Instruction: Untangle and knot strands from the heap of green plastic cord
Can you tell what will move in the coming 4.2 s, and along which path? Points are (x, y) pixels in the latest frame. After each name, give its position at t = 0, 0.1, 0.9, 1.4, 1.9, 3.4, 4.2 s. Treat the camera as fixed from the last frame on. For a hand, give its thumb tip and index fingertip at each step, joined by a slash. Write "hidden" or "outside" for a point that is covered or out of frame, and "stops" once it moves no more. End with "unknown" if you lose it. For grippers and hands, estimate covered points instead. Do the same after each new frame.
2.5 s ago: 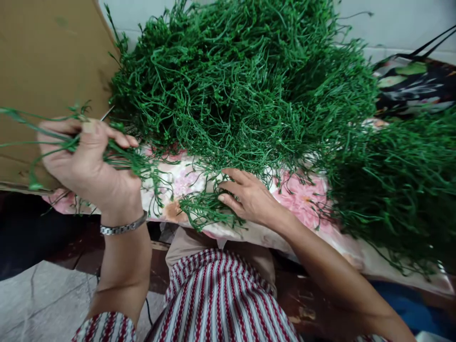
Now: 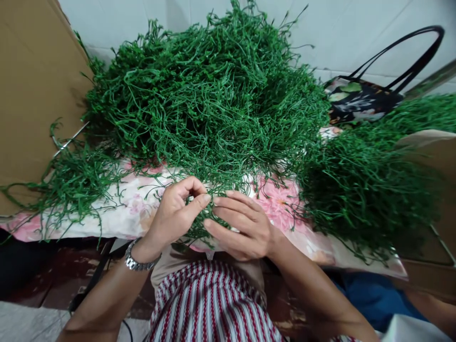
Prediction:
bunch of green plastic strands: (199, 207) (201, 210) (224, 216) (224, 222) (229, 216) (220, 218) (215, 222)
left hand: (208, 195)/(204, 199) (206, 197)/(204, 201) (230, 207)/(228, 216) (233, 213)/(233, 221) (222, 207)/(226, 219) (223, 201)/(227, 195) (217, 208)/(213, 217)
right hand: (220, 236)/(210, 226) (239, 229)/(234, 215) (234, 210)/(235, 209) (254, 202)/(249, 208) (230, 212)/(234, 212) (226, 209)/(222, 204) (230, 218)/(233, 219)

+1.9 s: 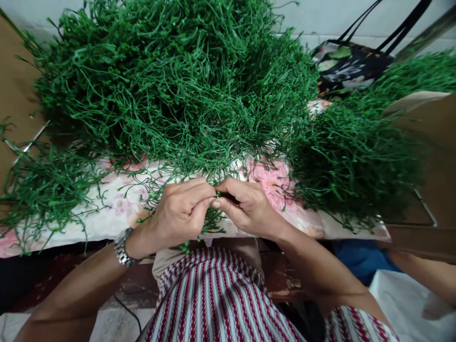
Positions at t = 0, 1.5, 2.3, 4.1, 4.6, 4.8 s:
bunch of green plastic strands: (212, 205) (203, 208) (199, 213) (208, 214) (193, 209) (193, 208)
left hand: (205, 197)/(209, 209) (205, 190)/(208, 184) (200, 198)/(196, 209) (196, 207)/(190, 218) (196, 195)/(189, 203) (195, 195)/(189, 202)
right hand: (213, 201)/(218, 200) (209, 198)/(205, 194) (215, 207)/(219, 207) (219, 201)/(221, 208) (385, 141)/(371, 127) (383, 145)/(389, 117)

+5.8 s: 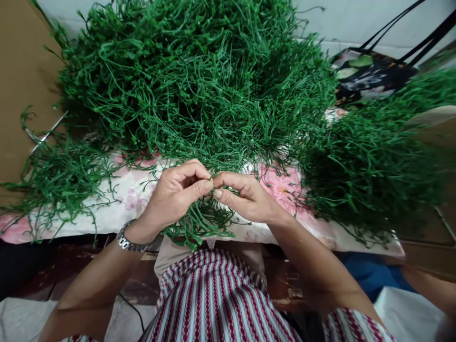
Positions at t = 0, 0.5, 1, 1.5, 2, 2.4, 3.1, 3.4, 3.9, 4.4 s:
bunch of green plastic strands: (203, 204) (203, 209) (191, 204) (198, 203) (201, 204) (204, 207) (208, 239) (200, 238) (196, 189) (209, 194)
left hand: (216, 182)/(210, 188) (211, 179)/(205, 185) (193, 161)/(187, 170) (211, 166)/(207, 176) (200, 198)/(202, 200) (202, 202)/(202, 209) (207, 232)/(194, 251) (195, 235)/(188, 251) (201, 187)/(196, 195) (205, 184)/(204, 192)
right hand: (214, 193)/(213, 197) (215, 191)/(217, 193) (230, 177)/(227, 181) (201, 211)/(200, 195) (207, 209)/(211, 202) (213, 203)/(213, 208) (215, 241)/(231, 242) (209, 245)/(221, 249) (210, 177)/(208, 185) (210, 185)/(209, 190)

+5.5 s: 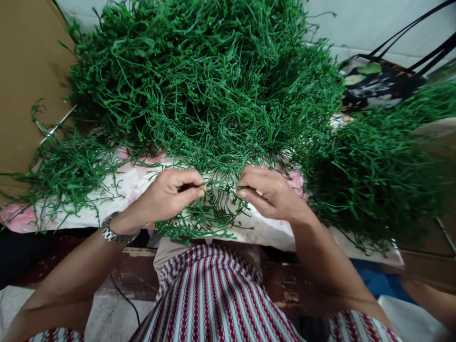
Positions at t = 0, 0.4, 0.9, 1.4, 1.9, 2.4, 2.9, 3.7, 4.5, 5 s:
bunch of green plastic strands: (201, 207) (207, 195) (208, 200) (206, 204) (212, 214) (197, 208) (205, 196) (209, 197) (216, 202) (210, 219)
left hand: (204, 192)/(202, 198) (212, 181)/(208, 182) (211, 188)/(212, 188) (206, 192)/(204, 195) (202, 208)/(204, 218) (205, 192)/(202, 198) (213, 177)/(210, 176) (212, 184)/(211, 188) (217, 192)/(204, 202) (207, 203)/(196, 213)
right hand: (236, 193)/(239, 197) (216, 185)/(214, 189) (209, 199)/(213, 198) (213, 194)/(215, 195) (221, 210)/(223, 216) (243, 184)/(241, 187) (216, 183)/(213, 181) (212, 192)/(216, 190) (220, 197)/(222, 198) (231, 193)/(230, 201)

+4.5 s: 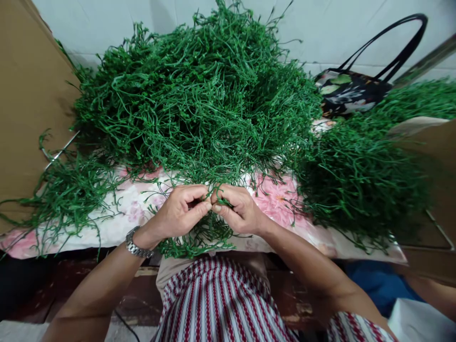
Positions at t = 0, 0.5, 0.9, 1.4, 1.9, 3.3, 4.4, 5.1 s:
bunch of green plastic strands: (211, 211) (207, 228) (200, 209) (203, 210) (197, 208) (175, 203) (196, 244) (196, 244)
branched green plastic strand: hidden hidden hidden hidden hidden hidden (217, 141) (304, 98)
left hand: (211, 202)/(199, 212) (203, 213)/(192, 223) (207, 193)/(203, 200) (210, 192)/(207, 199) (208, 186)/(205, 194) (185, 162)/(185, 166) (208, 188)/(197, 185) (176, 182)/(174, 189)
right hand: (214, 206)/(216, 207) (225, 201)/(225, 209) (223, 189)/(221, 191) (208, 209)/(211, 210) (213, 206)/(222, 217) (273, 189)/(267, 180) (212, 144)/(210, 152) (339, 90)/(299, 105)

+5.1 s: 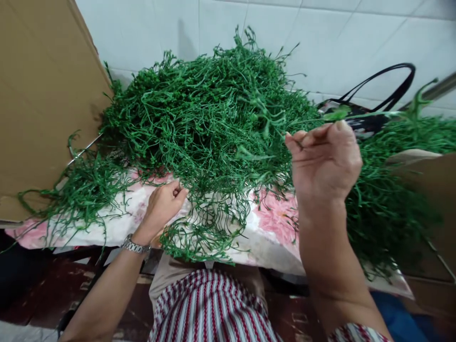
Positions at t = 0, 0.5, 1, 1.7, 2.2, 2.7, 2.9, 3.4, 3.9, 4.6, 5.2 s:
branched green plastic strand: (306, 128) (231, 186) (232, 200) (219, 197) (235, 204) (230, 212) (234, 226) (223, 217) (260, 251) (270, 215) (263, 233)
left hand: (184, 189)/(182, 195) (220, 188)/(222, 183) (233, 203)/(236, 200) (224, 197)/(221, 205) (231, 206)/(229, 210) (224, 212)/(228, 217) (228, 226)/(230, 234) (224, 214)/(224, 219) (248, 260)/(260, 261) (268, 217)/(271, 221) (247, 223)/(255, 231)
right hand: (335, 126)/(302, 133) (261, 162)/(253, 177) (234, 176)/(224, 181) (294, 164)/(276, 163) (240, 208)/(238, 203) (238, 213)/(234, 212) (243, 226)/(240, 228) (262, 221)/(253, 220) (255, 265)/(256, 260) (268, 222)/(269, 218) (273, 251)/(273, 255)

